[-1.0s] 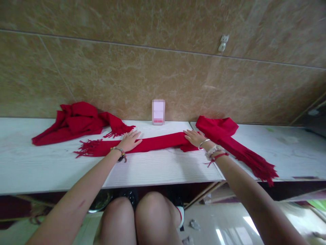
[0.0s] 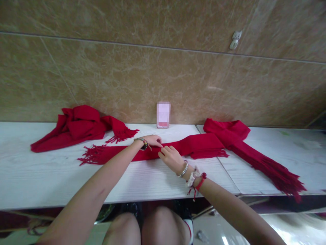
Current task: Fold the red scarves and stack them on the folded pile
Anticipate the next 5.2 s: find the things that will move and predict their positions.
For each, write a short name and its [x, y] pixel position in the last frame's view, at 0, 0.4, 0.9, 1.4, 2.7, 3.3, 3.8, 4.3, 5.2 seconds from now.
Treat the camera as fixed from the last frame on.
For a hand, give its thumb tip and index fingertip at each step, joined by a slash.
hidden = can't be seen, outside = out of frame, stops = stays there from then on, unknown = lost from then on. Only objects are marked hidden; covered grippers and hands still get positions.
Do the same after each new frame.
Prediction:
red fringed scarf: [155, 151] [158, 146] [165, 144] [178, 135] [206, 142] [211, 143] [208, 145] [205, 144] [204, 145]
left hand: [161, 147]/[160, 146] [165, 142]/[163, 140] [161, 141]/[164, 135] [180, 126]/[178, 123] [197, 141]/[201, 132] [193, 140]/[204, 131] [195, 143]/[205, 141] [186, 140]/[195, 132] [186, 148]/[199, 143]
right hand: [160, 155]/[160, 156] [161, 153]/[158, 153] [168, 149]/[163, 145] [178, 137]/[180, 128] [217, 132]/[216, 126] [217, 132]/[216, 126] [218, 139]/[215, 135] [215, 144]/[213, 132] [221, 146]/[213, 144]

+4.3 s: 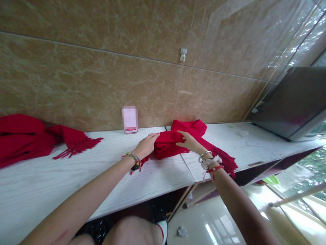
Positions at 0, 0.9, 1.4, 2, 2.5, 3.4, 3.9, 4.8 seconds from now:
red fringed scarf: [167, 144] [166, 145] [161, 145] [161, 144] [159, 145] [159, 143] [160, 145] [163, 146]
left hand: [150, 142]/[159, 134] [150, 150]/[162, 143] [136, 143]/[150, 139] [138, 149]/[148, 141] [137, 142]/[146, 139] [129, 133]/[135, 134] [131, 152]/[142, 147] [157, 149]/[162, 140]
right hand: [176, 143]/[175, 132] [181, 144]/[175, 143] [179, 144]/[174, 142] [179, 144]/[173, 141] [180, 144]/[173, 141] [181, 143]/[172, 138] [179, 145]/[171, 142] [180, 145]/[172, 143]

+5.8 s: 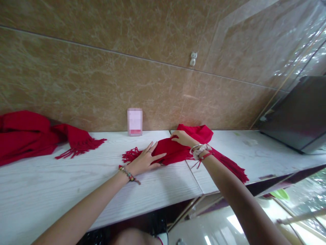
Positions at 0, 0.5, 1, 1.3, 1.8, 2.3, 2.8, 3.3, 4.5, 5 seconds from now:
red fringed scarf: [166, 150] [164, 150] [160, 150] [156, 151] [157, 148] [163, 149] [164, 149] [164, 150] [163, 147] [158, 148]
left hand: [160, 165]/[166, 155] [153, 154]/[155, 143] [143, 153]/[138, 154] [143, 149]/[143, 145] [144, 145]/[148, 144] [143, 145]/[149, 147] [144, 149]/[151, 150] [158, 164]/[156, 151] [148, 146]/[157, 142] [132, 151]/[141, 149]
right hand: [172, 139]/[169, 139] [174, 139]/[169, 136] [145, 165]/[141, 162] [153, 155]/[148, 151] [167, 147]/[162, 146] [181, 143]/[172, 140] [184, 145]/[175, 142] [182, 148]/[175, 145] [165, 151]/[162, 146] [168, 150]/[162, 147]

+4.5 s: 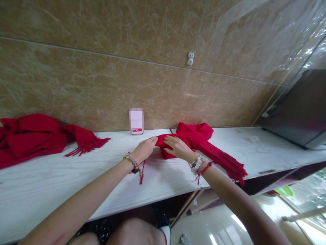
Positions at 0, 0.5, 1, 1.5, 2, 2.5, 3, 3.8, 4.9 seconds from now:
red fringed scarf: [163, 144] [159, 145] [159, 144] [172, 138] [175, 145] [177, 145] [176, 145] [177, 146] [134, 145]
left hand: [149, 144]/[157, 139] [134, 149]/[143, 146] [129, 148]/[139, 146] [169, 123]/[173, 111] [169, 145]/[162, 132] [168, 146]/[166, 136] [164, 144]/[167, 136] [170, 155]/[171, 140] [125, 148]/[129, 144]
right hand: [165, 148]/[163, 144] [168, 147]/[162, 144] [146, 150]/[145, 151] [174, 136]/[176, 137] [180, 140]/[170, 132] [179, 135]/[175, 136] [181, 138]/[175, 137] [183, 152]/[178, 143] [139, 144]/[135, 137]

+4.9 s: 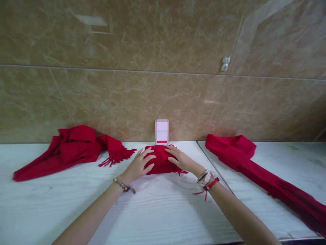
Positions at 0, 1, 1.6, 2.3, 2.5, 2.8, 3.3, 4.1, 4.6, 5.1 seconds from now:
red fringed scarf: [161, 159] [159, 157] [159, 158] [165, 157] [164, 157] [162, 155] [153, 154] [147, 156] [151, 157] [150, 157]
left hand: [152, 163]/[156, 157] [149, 161]/[152, 161] [151, 167]/[154, 159] [154, 168]/[159, 151] [152, 167]/[156, 149] [152, 165]/[153, 147] [132, 161]/[139, 145] [132, 159]/[136, 145] [130, 166]/[136, 148] [126, 160]/[134, 148]
right hand: [167, 159]/[162, 150] [172, 157]/[167, 159] [169, 166]/[163, 161] [177, 174]/[175, 156] [173, 169]/[173, 155] [174, 166]/[172, 156] [193, 162]/[190, 156] [180, 167]/[177, 162] [173, 162]/[175, 154] [178, 167]/[174, 160]

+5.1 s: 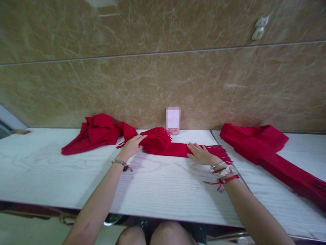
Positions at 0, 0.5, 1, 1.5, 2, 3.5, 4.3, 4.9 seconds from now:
red fringed scarf: [160, 144] [144, 154] [149, 155] [153, 153] [153, 153] [153, 153] [141, 155] [128, 155]
left hand: [139, 145]/[146, 136] [94, 160]/[102, 151] [117, 163]/[118, 145] [160, 163]/[165, 150] [157, 161]/[163, 153] [161, 165]/[166, 157] [106, 140]/[106, 138] [101, 142]/[100, 146]
right hand: [188, 155]/[185, 148] [193, 158]/[190, 148] [187, 159]/[183, 150] [179, 159]/[174, 157] [179, 156]/[171, 154] [204, 155]/[202, 151] [161, 146]/[158, 145] [118, 140]/[118, 139]

